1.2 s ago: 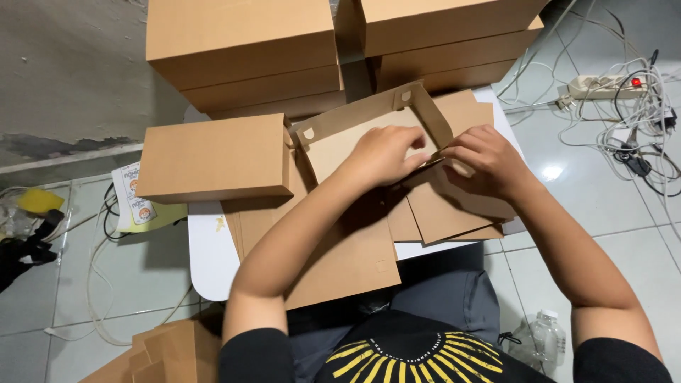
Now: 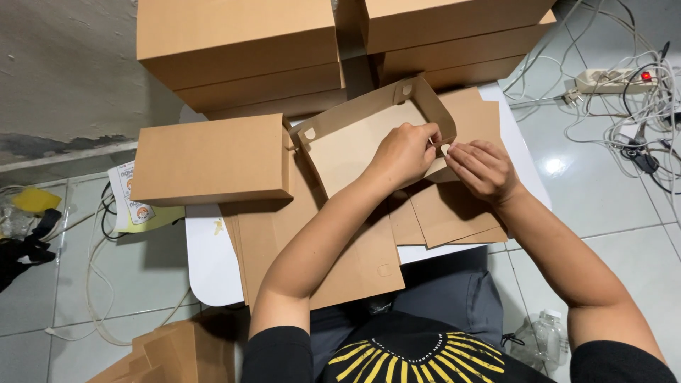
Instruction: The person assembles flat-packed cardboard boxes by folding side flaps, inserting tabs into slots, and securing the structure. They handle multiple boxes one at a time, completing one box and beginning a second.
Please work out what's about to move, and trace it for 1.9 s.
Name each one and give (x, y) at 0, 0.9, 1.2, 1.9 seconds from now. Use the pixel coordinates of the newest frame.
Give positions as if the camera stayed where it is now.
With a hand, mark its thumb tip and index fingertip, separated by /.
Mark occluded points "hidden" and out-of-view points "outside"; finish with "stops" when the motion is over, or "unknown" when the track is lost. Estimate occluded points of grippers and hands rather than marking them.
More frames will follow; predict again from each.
right hand: (447, 161)/(445, 159) (446, 162)/(443, 159) (446, 161)/(444, 160) (450, 145)/(450, 145)

